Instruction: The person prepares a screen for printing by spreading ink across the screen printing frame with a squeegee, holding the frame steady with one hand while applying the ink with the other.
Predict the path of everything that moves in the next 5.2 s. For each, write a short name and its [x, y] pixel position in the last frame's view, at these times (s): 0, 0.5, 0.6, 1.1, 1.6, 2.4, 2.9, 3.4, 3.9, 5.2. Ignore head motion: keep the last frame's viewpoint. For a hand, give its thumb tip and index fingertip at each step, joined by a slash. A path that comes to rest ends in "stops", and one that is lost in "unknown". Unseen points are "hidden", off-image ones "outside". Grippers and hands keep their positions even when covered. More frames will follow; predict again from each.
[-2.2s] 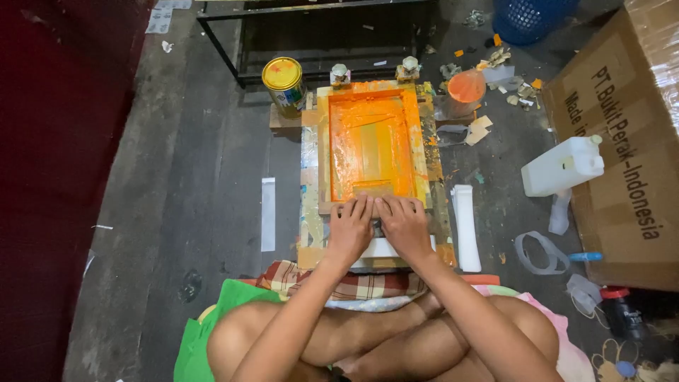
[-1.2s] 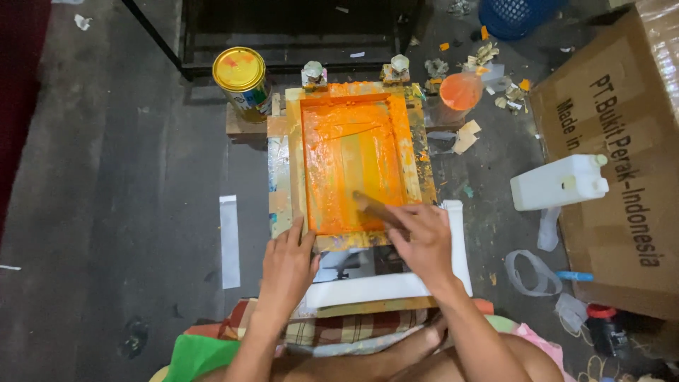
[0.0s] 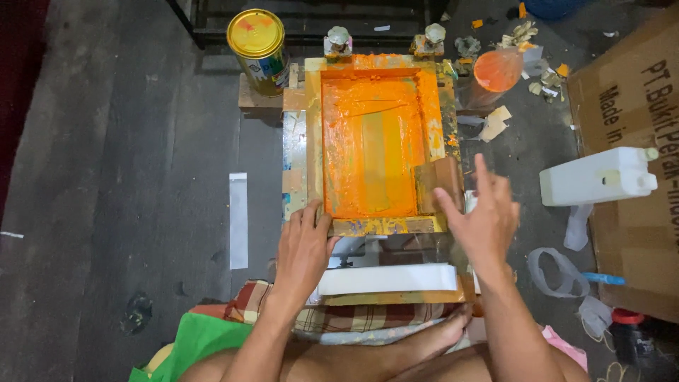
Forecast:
translucent white strip: hidden hidden hidden hidden [349, 318] [294, 277] [248, 213] [249, 215] [219, 211] [234, 239]
left hand: [336, 237]/[328, 216] [337, 231]/[325, 213] [337, 232]/[325, 213] [337, 234]/[326, 215] [330, 236]/[323, 213] [282, 281]/[292, 285] [251, 236]/[254, 233] [244, 241]/[237, 233] [235, 216]/[212, 209] [331, 289]/[336, 260]
right hand: [440, 190]/[478, 157] [388, 255]/[384, 251] [385, 249]/[382, 249] [377, 248]/[385, 263] [391, 366]/[398, 366] [328, 262]/[324, 254] [252, 177]/[251, 175] [257, 169]/[257, 168] [226, 180]/[223, 164] [385, 293]/[384, 268]

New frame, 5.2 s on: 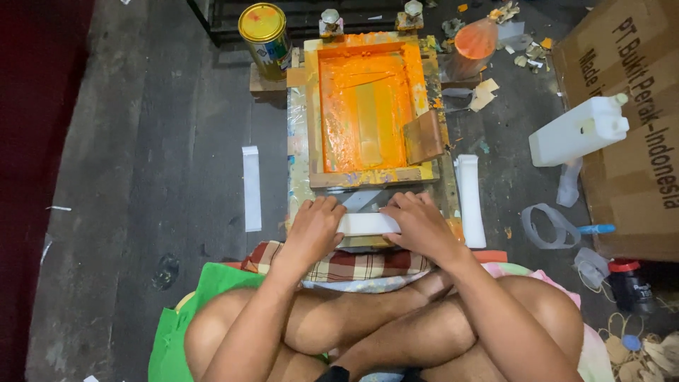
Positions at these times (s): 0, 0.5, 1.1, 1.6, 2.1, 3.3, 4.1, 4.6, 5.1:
translucent white strip: hidden hidden [365, 224] [366, 224] [365, 202] [401, 209] [370, 196] [372, 197] [371, 190]
left hand: [338, 236]/[342, 209] [305, 229]/[303, 223] [318, 220]/[320, 223] [322, 214]/[322, 216] [323, 200]/[329, 194] [339, 189]/[341, 172] stops
right hand: [388, 239]/[387, 217] [388, 239]/[387, 218] [389, 239]/[386, 215] [390, 237]/[387, 214] [398, 215]/[390, 204] [435, 229]/[428, 230] [378, 212]/[375, 214] [381, 224]/[374, 217] [376, 221]/[369, 196]

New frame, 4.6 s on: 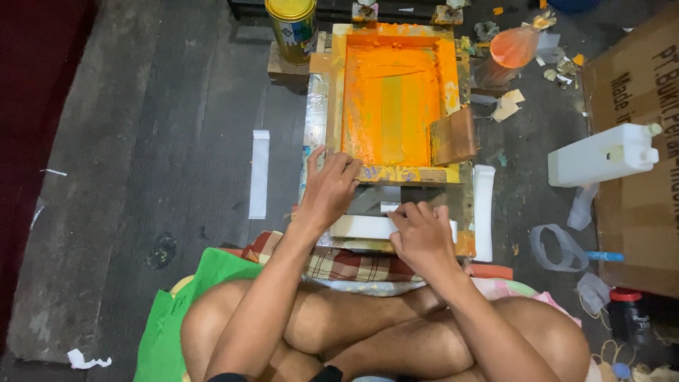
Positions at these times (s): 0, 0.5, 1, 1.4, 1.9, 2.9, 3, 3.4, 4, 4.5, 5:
left hand: [356, 180]/[359, 161] [354, 182]/[359, 164] [355, 185]/[360, 168] [354, 186]/[359, 169] [355, 186]/[359, 169] [367, 216]/[372, 195] [376, 233]/[372, 210] [360, 240]/[365, 216] [374, 242]/[367, 209] [366, 187]/[357, 179] [360, 170]/[355, 166]
right hand: [397, 227]/[390, 219] [392, 224]/[387, 197] [397, 224]/[391, 198] [394, 224]/[390, 198] [389, 226]/[388, 198] [420, 234]/[422, 209] [436, 246]/[436, 214] [441, 246]/[437, 217] [422, 240]/[437, 204] [460, 160]/[487, 143] [439, 154]/[449, 146]

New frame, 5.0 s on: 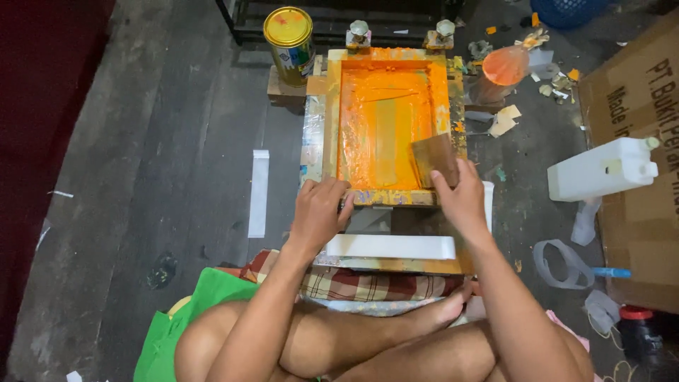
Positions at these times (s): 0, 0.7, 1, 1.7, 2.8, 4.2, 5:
wooden squeegee: [435, 160] [394, 173] [399, 137] [400, 124] [399, 190] [396, 180] [396, 169]
left hand: [354, 192]/[349, 188] [394, 172]/[393, 162] [393, 135]/[393, 129] [389, 120]/[391, 122] [388, 199]/[388, 195] [385, 197]/[394, 185] [385, 182]/[395, 168]
right hand: [433, 175]/[444, 167] [402, 178]/[395, 164] [410, 144]/[400, 127] [413, 131]/[407, 128] [410, 208]/[408, 197] [401, 188]/[402, 188] [410, 183]/[396, 165]

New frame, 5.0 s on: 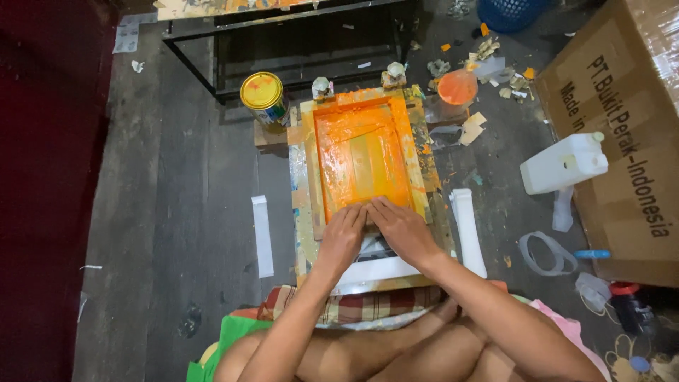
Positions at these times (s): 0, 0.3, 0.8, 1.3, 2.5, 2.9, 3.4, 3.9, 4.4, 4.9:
wooden squeegee: [367, 207] [362, 169] [358, 151] [364, 195] [370, 227] stops
left hand: [361, 219]/[367, 206] [356, 180]/[361, 167] [351, 161]/[356, 149] [352, 205]/[362, 195] [362, 252]/[365, 230] [361, 252]/[364, 229] [364, 252]/[364, 229] [369, 251]/[364, 229] [365, 251]/[364, 228] [364, 249]/[364, 230]
right hand: [381, 217]/[366, 205] [382, 184]/[364, 166] [375, 168]/[360, 149] [382, 203]/[365, 191] [385, 251]/[373, 227] stops

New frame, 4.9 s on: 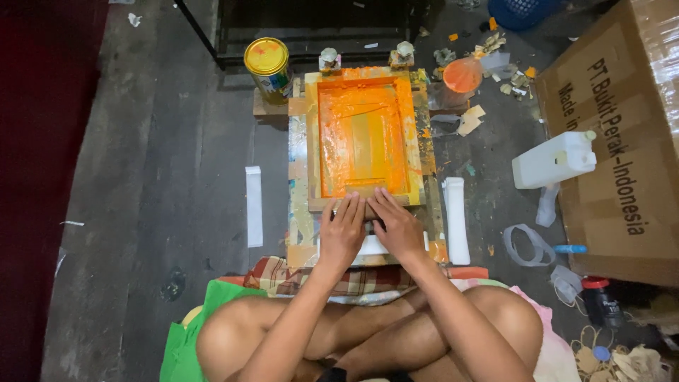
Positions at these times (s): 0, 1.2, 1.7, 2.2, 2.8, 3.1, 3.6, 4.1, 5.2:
wooden squeegee: [365, 195] [363, 129] [362, 142] [368, 197] stops
left hand: [361, 218]/[363, 199] [355, 132]/[361, 121] [356, 143]/[361, 137] [357, 200]/[361, 198] [364, 218]/[367, 202] [366, 221]/[366, 199] [366, 219]/[367, 195] [363, 218]/[367, 196] [360, 208]/[366, 190]
right hand: [378, 221]/[369, 198] [380, 148]/[364, 125] [378, 161]/[363, 138] [386, 207]/[372, 189] [383, 220]/[371, 197] [383, 219]/[371, 200] [383, 221]/[372, 196] [381, 222]/[373, 195] [381, 214]/[372, 191]

